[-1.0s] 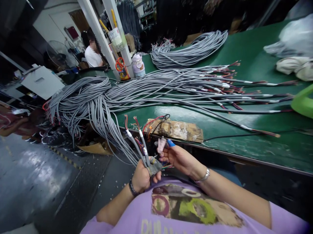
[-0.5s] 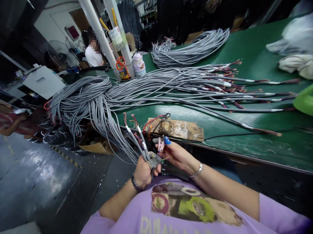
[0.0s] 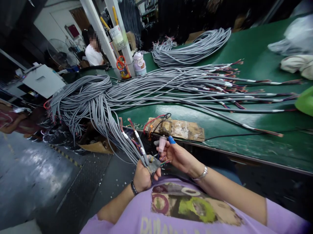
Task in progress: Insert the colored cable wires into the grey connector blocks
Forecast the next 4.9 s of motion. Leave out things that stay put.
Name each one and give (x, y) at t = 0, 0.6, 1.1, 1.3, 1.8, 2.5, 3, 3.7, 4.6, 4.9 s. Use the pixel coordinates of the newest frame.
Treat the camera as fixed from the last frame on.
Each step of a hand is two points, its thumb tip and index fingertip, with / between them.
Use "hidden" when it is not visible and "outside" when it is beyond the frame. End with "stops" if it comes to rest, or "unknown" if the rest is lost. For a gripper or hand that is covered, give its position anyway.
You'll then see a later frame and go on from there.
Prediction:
bunch of grey cables with colored wire ends: (139, 153) (137, 152) (139, 152) (137, 154) (136, 155) (137, 154) (135, 155) (137, 153) (144, 157) (145, 158)
left hand: (159, 159)/(157, 166) (158, 156)/(157, 163) (159, 158)/(158, 165) (157, 158)/(156, 165) (156, 158)/(156, 165) (159, 155)/(159, 165) (155, 156)/(157, 165) (157, 154)/(158, 163) (166, 164)/(163, 172) (166, 164)/(165, 176)
right hand: (167, 138)/(160, 146) (164, 140)/(160, 146) (166, 137)/(159, 144) (165, 137)/(160, 145) (167, 140)/(162, 146) (167, 138)/(161, 144) (165, 140)/(160, 143) (163, 138)/(161, 140) (161, 161)/(163, 163) (163, 162)/(162, 165)

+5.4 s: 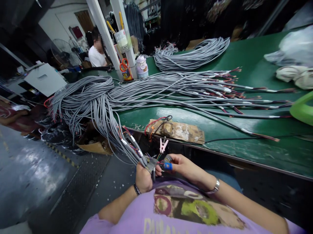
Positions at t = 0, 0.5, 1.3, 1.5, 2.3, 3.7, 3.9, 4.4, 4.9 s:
bunch of grey cables with colored wire ends: (137, 156) (144, 156) (142, 156) (147, 156) (139, 154) (138, 151) (140, 148) (141, 149) (138, 151)
left hand: (155, 158)/(158, 167) (164, 162)/(162, 168) (162, 162)/(162, 168) (166, 164)/(162, 166) (159, 160)/(159, 166) (161, 159)/(160, 167) stops
right hand: (164, 165)/(167, 167) (161, 160)/(164, 164) (159, 160)/(165, 163) (158, 160)/(163, 163) (158, 157)/(160, 160) (168, 141)/(163, 149) (167, 139)/(162, 148) (169, 138)/(163, 146) (166, 139)/(161, 145)

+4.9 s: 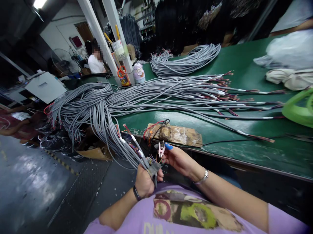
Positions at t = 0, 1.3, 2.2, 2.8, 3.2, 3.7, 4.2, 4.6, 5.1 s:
bunch of grey cables with colored wire ends: (137, 156) (137, 158) (136, 158) (142, 158) (143, 159) (137, 157) (141, 154) (139, 157) (141, 158)
right hand: (164, 144)/(160, 150) (163, 144)/(160, 147) (164, 143)/(160, 149) (159, 162)/(161, 165) (160, 163)/(163, 167) (166, 149)/(163, 155) (163, 144)/(159, 151) (162, 156)/(158, 161) (158, 162)/(159, 165)

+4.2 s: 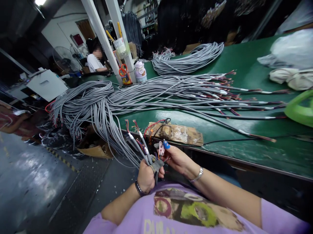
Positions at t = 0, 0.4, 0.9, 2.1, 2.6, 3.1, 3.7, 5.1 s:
bunch of grey cables with colored wire ends: (142, 152) (140, 155) (141, 156) (140, 156) (150, 158) (152, 160) (138, 156) (145, 148)
left hand: (162, 159)/(162, 164) (161, 162)/(162, 167) (161, 163)/(161, 171) (161, 163)/(161, 170) (168, 167)/(165, 175) (168, 172)/(166, 178) (156, 161)/(158, 167) (162, 160)/(161, 163)
right hand: (163, 142)/(160, 150) (163, 154)/(159, 160) (158, 160)/(160, 163) (165, 150)/(163, 158) (167, 160)/(169, 164) (162, 168)/(164, 171) (160, 164)/(164, 165) (166, 141)/(160, 147)

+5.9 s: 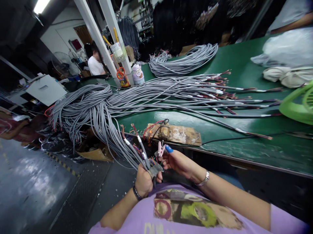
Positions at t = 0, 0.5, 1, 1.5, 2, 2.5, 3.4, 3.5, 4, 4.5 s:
left hand: (160, 163)/(160, 171) (157, 159)/(158, 164) (159, 162)/(160, 169) (159, 163)/(160, 171) (161, 164)/(162, 170) (158, 160)/(159, 167) (158, 163)/(159, 173) (158, 163)/(159, 172) (159, 159)/(160, 167) (160, 160)/(160, 167)
right hand: (164, 145)/(160, 154) (165, 144)/(159, 152) (166, 142)/(161, 150) (160, 160)/(162, 164) (159, 162)/(162, 165) (164, 144)/(160, 151) (165, 149)/(163, 155) (165, 148)/(163, 154) (165, 142)/(160, 150) unknown

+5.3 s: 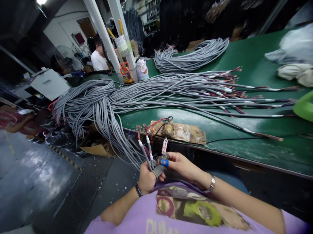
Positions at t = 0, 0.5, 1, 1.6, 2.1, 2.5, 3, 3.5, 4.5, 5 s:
bunch of grey cables with colored wire ends: (146, 157) (148, 157) (143, 157) (145, 157) (143, 157) (142, 156) (138, 151) (141, 150) (144, 151) (146, 151)
left hand: (165, 163)/(162, 170) (166, 165)/(163, 171) (162, 165)/(161, 174) (163, 164)/(163, 172) (162, 162)/(162, 171) (161, 162)/(161, 172) (159, 156)/(161, 165) (161, 154)/(162, 162) (164, 157)/(167, 165) (166, 158)/(167, 166)
right hand: (162, 160)/(163, 166) (159, 161)/(161, 165) (165, 151)/(164, 156) (160, 162)/(162, 165) (159, 160)/(159, 163) (163, 154)/(167, 159) (166, 141)/(163, 149) (168, 138)/(160, 147) unknown

